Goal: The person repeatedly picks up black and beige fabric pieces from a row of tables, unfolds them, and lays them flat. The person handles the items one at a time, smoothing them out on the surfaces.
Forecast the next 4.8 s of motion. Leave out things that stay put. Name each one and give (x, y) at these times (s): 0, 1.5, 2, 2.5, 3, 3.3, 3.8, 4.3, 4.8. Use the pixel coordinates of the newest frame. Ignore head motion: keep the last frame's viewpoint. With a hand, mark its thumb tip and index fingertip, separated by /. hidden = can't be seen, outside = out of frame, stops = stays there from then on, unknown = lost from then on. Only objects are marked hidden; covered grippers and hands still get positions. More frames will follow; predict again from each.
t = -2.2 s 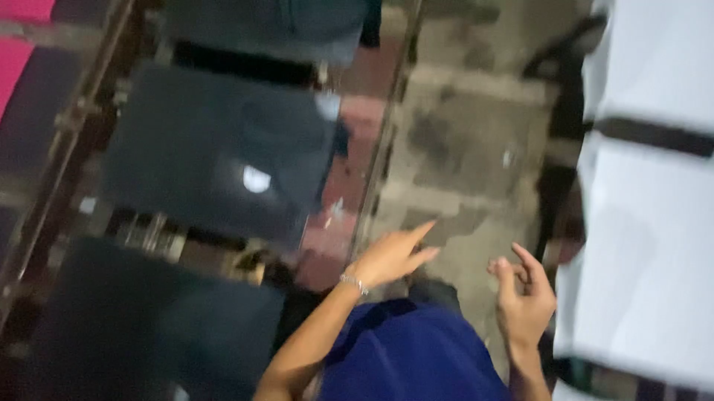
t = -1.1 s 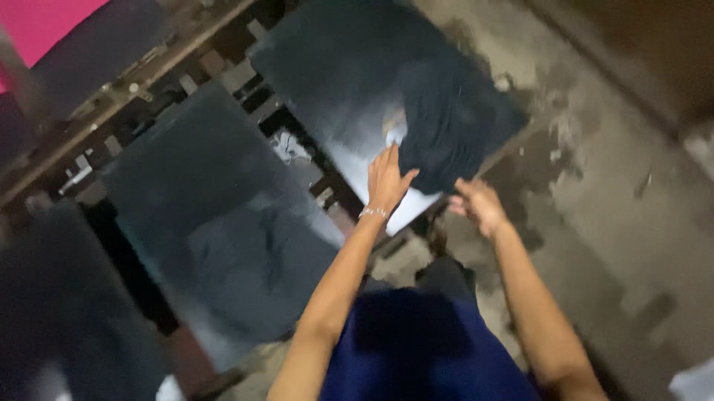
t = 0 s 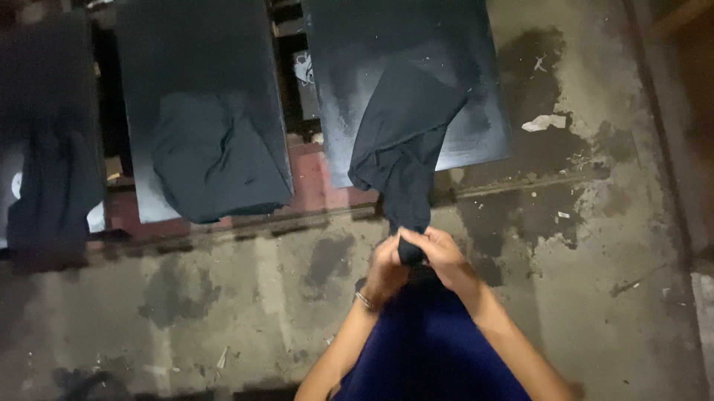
black fabric piece: (406, 150) (439, 206) (426, 72) outside (401, 4) (407, 16) (415, 62) (418, 89) (411, 81)
left hand: (398, 233)/(416, 232) (306, 242)/(314, 257) (305, 27)/(273, 27) outside (333, 66)/(316, 51) (332, 102)/(319, 93) (337, 165)/(326, 155) (342, 191)/(329, 181) (324, 156)/(314, 152)
right hand: (404, 231)/(402, 230) (546, 201)/(528, 202) outside outside (499, 32)/(503, 36) (518, 61)/(524, 68) (535, 115)/(535, 126) (543, 140)/(543, 151) (519, 93)/(507, 108)

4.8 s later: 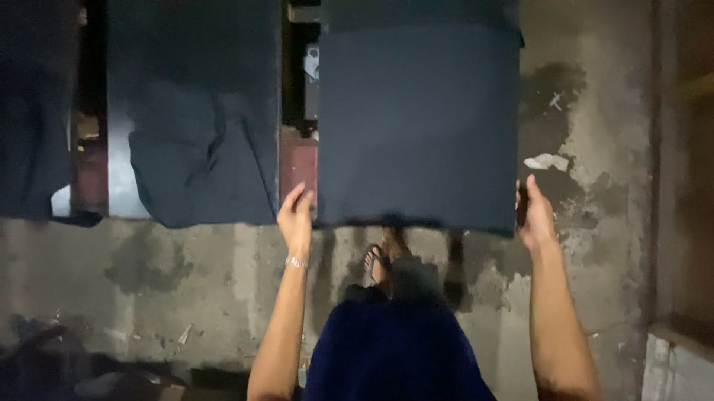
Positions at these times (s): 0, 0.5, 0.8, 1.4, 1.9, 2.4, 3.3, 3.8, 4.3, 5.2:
black fabric piece: (418, 128) (423, 135) (425, 142) (439, 130) stops
black fabric piece: (201, 156) (201, 156) (201, 156) (201, 156) (216, 163) (187, 193) (162, 191) (155, 152) outside (202, 75)
left hand: (312, 192)/(303, 183) (310, 40)/(309, 45) (310, 37)/(309, 37) (172, 168)/(159, 171) (166, 220)/(171, 229) (115, 237)/(134, 239) (108, 302)/(143, 271) outside outside (110, 148)/(101, 128)
right hand: (526, 173)/(511, 180) (533, 26)/(533, 29) (534, 26)/(534, 34) (383, 147)/(373, 170) (244, 208)/(271, 213) (189, 253)/(210, 263) (186, 203)/(225, 214) (319, 137)/(334, 133) outside (301, 139)/(313, 148)

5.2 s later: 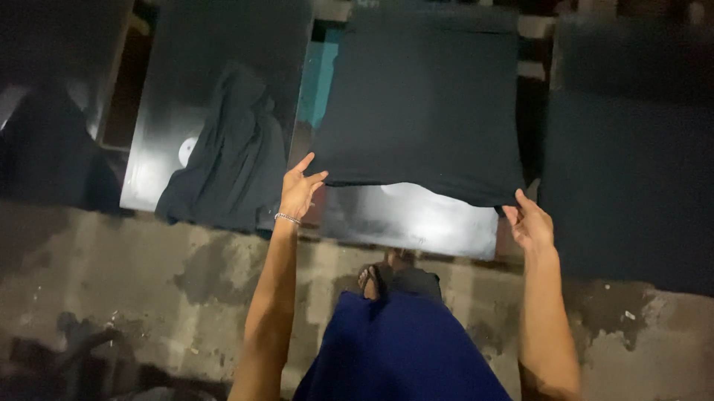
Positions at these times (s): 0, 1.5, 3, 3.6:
black fabric piece: (422, 117) (414, 170) (370, 164) (370, 164)
black fabric piece: (229, 156) (229, 156) (229, 156) (220, 177)
left hand: (327, 174)/(311, 153) (310, 248)/(299, 229) (198, 191)/(172, 178) (177, 223)/(183, 229)
right hand: (516, 190)/(519, 199) (500, 271)/(497, 279) (244, 262)/(264, 248) (255, 248)/(257, 273)

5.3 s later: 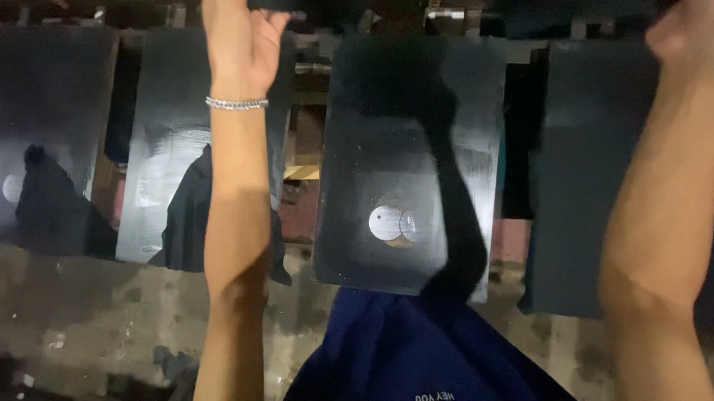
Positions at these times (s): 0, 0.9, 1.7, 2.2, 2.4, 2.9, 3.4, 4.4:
black fabric piece: (469, 11) (415, 143) (408, 211) (411, 198) (411, 198) (429, 209) (390, 203) (390, 203)
black fabric piece: (195, 217) (195, 217) (195, 217) (195, 217) (195, 217) (195, 217) (195, 217) (148, 302)
left hand: outside (326, 212)/(316, 196) (318, 291)/(308, 273) (308, 286)/(301, 274) (318, 192)/(313, 187) (323, 130)/(324, 134) (173, 272)/(151, 268) (92, 337)/(121, 304)
right hand: outside (511, 220)/(517, 221) (507, 305)/(510, 307) (501, 282)/(489, 289) (502, 201)/(492, 203) (520, 151)/(518, 147) (401, 218)/(402, 221) (280, 284)/(287, 269)

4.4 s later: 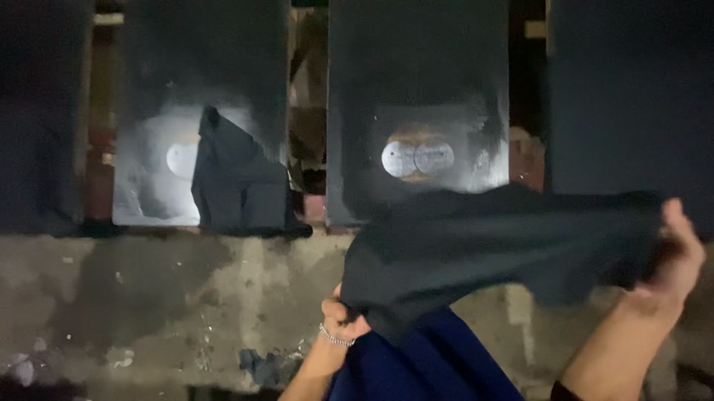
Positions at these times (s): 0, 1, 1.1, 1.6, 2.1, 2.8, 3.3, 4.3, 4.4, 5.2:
black fabric piece: (491, 247) outside (426, 15) (422, 77) (417, 130) (417, 145) (412, 131) stops
black fabric piece: (240, 184) (240, 184) (240, 184) (240, 184) (240, 184) (240, 184) (240, 184) (240, 184) (240, 184) (172, 210)
left hand: (350, 310)/(364, 273) (332, 23)/(317, 2) (335, 64)/(318, 48) (332, 163)/(313, 147) (324, 213)/(304, 194) (329, 231)/(311, 213) (327, 89)/(332, 109) (285, 188)/(287, 191) (258, 249)/(250, 237) (125, 247)/(153, 247)
right hand: (665, 208)/(659, 193) (545, 38)/(550, 38) (529, 72)/(531, 79) (524, 162)/(533, 175) (525, 214)/(528, 220) (518, 232)/(516, 234) (512, 99)/(507, 107) (415, 156)/(421, 172) (301, 210)/(324, 192) (212, 234)/(247, 234)

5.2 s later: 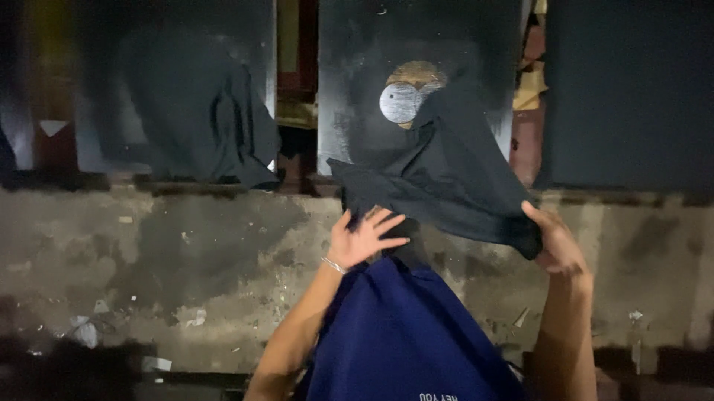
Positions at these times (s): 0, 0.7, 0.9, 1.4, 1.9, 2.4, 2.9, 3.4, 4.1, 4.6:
black fabric piece: (452, 173) (532, 126) outside outside outside (422, 82) (424, 107) (430, 77) (430, 91) (410, 60)
left hand: (349, 212)/(381, 212) (352, 86)/(364, 81) outside outside (323, 71)/(309, 58) (313, 153)/(301, 138) (318, 181)/(306, 166) (329, 108)/(311, 93) outside (212, 168)/(199, 169)
right hand: (517, 199)/(504, 199) (636, 150)/(713, 116) outside outside (525, 86)/(535, 100) (524, 157)/(527, 164) (525, 179)/(523, 181) (525, 114)/(514, 122) (526, 11)/(530, 32) (392, 116)/(390, 124)

